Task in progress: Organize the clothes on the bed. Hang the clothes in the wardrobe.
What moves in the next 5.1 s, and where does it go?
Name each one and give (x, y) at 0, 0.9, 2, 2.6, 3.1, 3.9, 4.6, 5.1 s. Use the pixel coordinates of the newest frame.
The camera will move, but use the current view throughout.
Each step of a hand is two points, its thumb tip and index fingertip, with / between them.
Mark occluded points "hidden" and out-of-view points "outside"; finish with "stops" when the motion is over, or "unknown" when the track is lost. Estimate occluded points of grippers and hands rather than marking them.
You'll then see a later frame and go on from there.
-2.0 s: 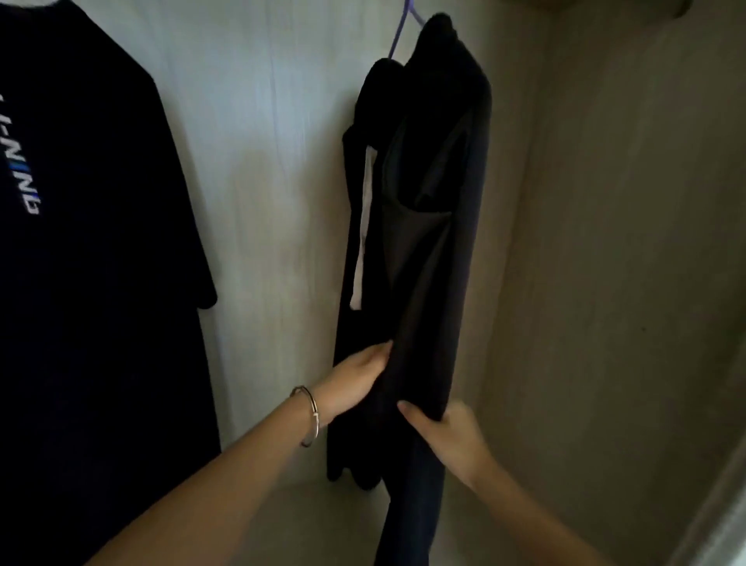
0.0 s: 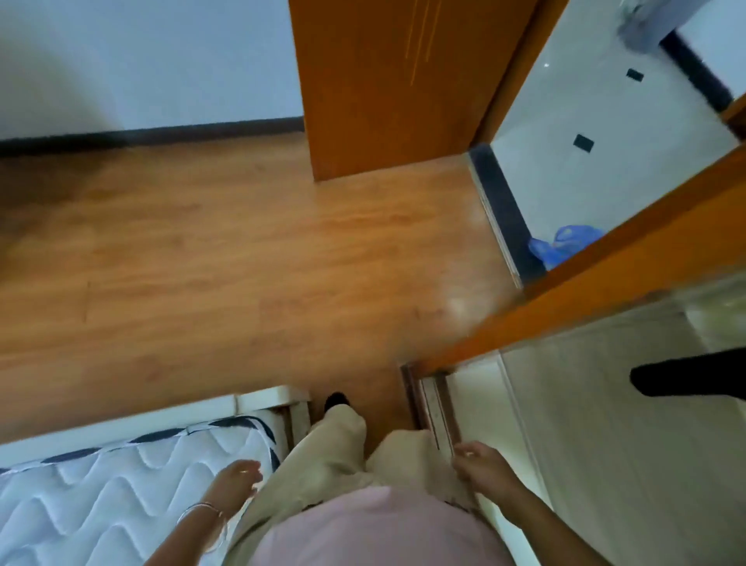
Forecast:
left hand: (256, 480)/(264, 474) (188, 280)/(190, 277) outside outside outside outside outside unknown
right hand: (453, 462)/(451, 452) (325, 155)/(327, 161) outside outside outside outside outside unknown

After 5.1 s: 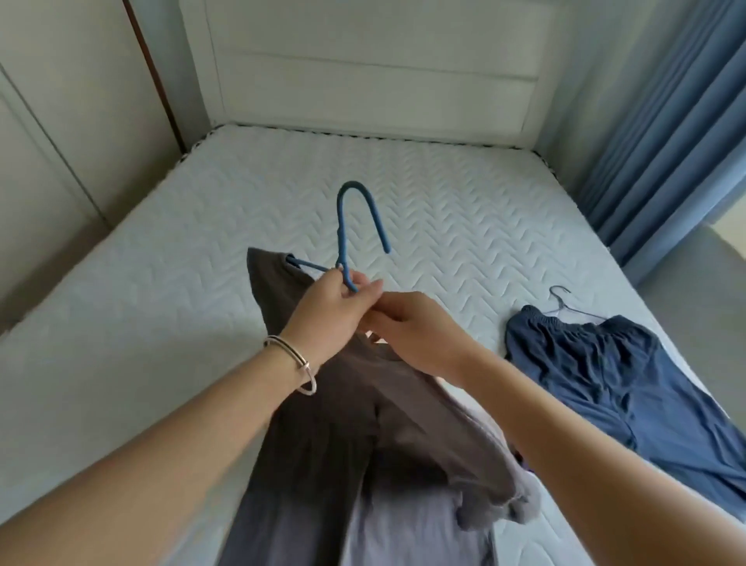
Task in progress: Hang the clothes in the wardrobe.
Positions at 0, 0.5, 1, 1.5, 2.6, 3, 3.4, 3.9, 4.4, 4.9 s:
grey T-shirt on blue hanger: (373, 449) outside hidden hidden hidden hidden outside outside outside hidden

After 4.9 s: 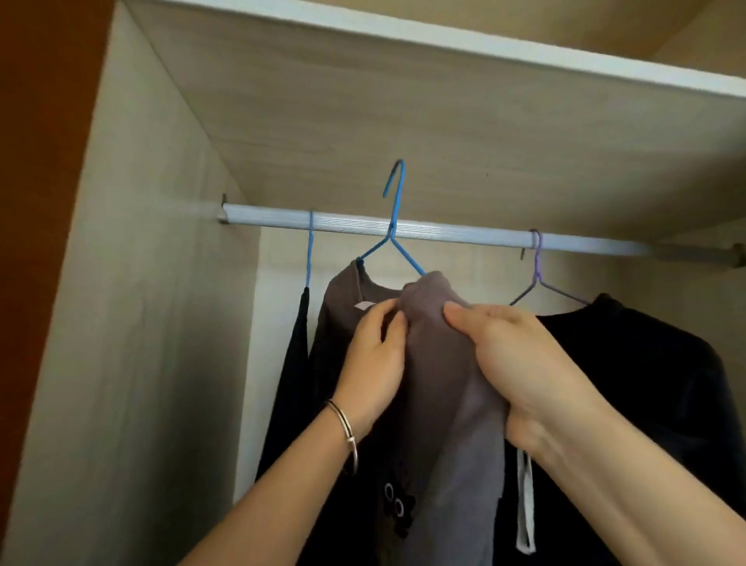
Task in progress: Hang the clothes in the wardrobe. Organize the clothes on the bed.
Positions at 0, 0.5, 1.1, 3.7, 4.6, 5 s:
grey T-shirt on blue hanger: (425, 449) (388, 479) (372, 476) hidden hidden hidden
black Li-Ning T-shirt on blue hanger: (286, 403) (286, 403) (271, 451) hidden hidden hidden
left hand: (401, 308)/(410, 297) (363, 344)/(372, 336) (246, 288)/(237, 294) unknown
right hand: (437, 309)/(416, 335) (374, 318)/(357, 335) (354, 318)/(352, 314) unknown

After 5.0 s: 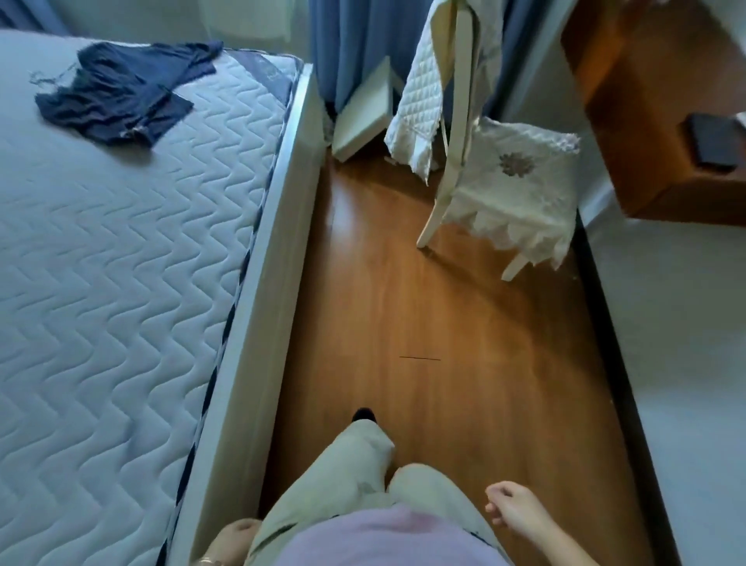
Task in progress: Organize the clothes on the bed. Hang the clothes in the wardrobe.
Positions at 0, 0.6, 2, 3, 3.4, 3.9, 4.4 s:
navy shorts on purple hanger: (126, 88) (126, 88) (126, 88) (126, 88) (128, 90) (129, 50) outside
right hand: (487, 490)/(482, 497) (488, 255)/(484, 264) (289, 45)/(289, 48) (54, 73)/(48, 72) (33, 40)/(50, 53) outside/(71, 3) outside

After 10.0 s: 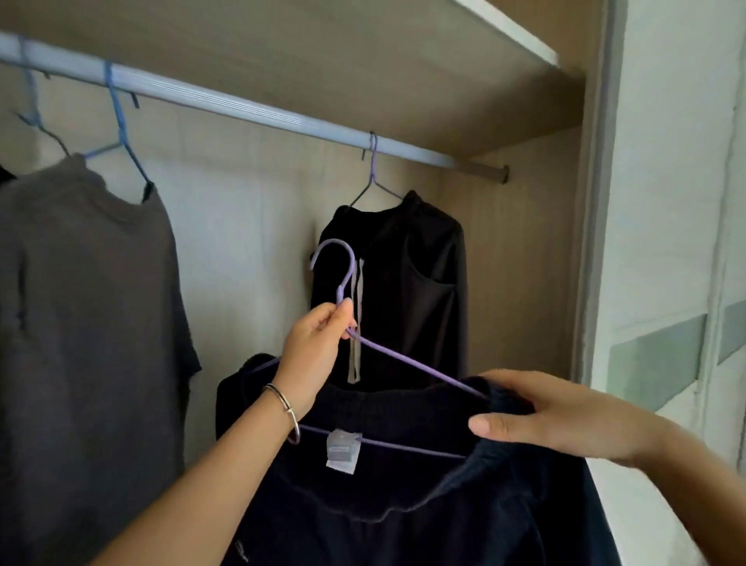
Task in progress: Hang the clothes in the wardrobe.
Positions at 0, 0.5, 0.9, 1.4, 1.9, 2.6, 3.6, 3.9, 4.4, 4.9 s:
navy shorts on purple hanger: (402, 519) (365, 344) (372, 298) (377, 316) (346, 311) (226, 318) (217, 329) (233, 343) (219, 402) (174, 405)
black drawstring pants on purple hanger: (396, 303) (396, 303) (396, 303) (396, 303) (431, 293) (320, 301) (299, 319) (303, 332) (265, 389) (255, 421)
left hand: (347, 297)/(359, 328) (347, 190)/(325, 189) (392, 158)/(386, 182) (367, 193)/(371, 198) (359, 194)/(351, 195) (231, 170)/(241, 176) (212, 168)/(221, 177) (227, 154)/(233, 188) (227, 434)/(225, 402) outside
right hand: (463, 419)/(443, 397) (411, 253)/(403, 262) (387, 179)/(379, 182) (370, 183)/(374, 207) (421, 222)/(423, 228) (305, 210)/(306, 210) (290, 208)/(296, 210) (275, 220)/(268, 220) (268, 412)/(268, 410) (280, 537)/(290, 551)

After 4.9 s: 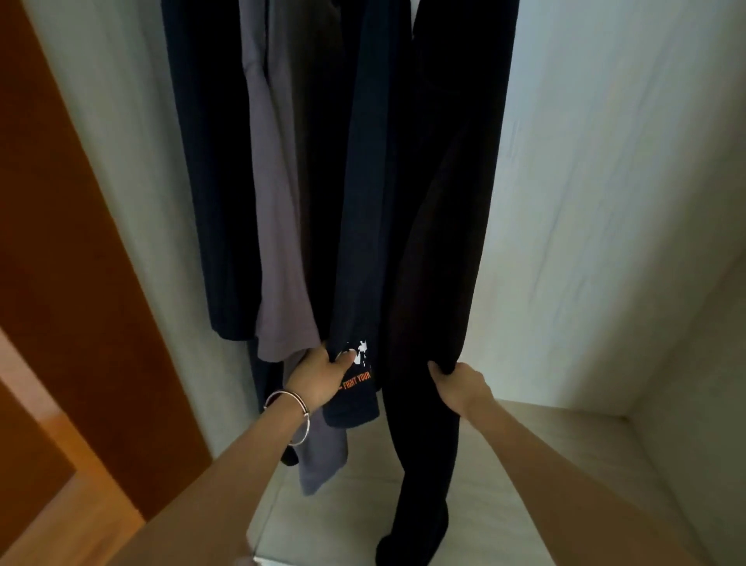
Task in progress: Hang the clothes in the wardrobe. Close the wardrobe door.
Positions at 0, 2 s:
black drawstring pants on purple hanger: (437, 257) (408, 423)
left hand: (354, 347)/(350, 346) outside
right hand: (430, 359)/(438, 376) outside

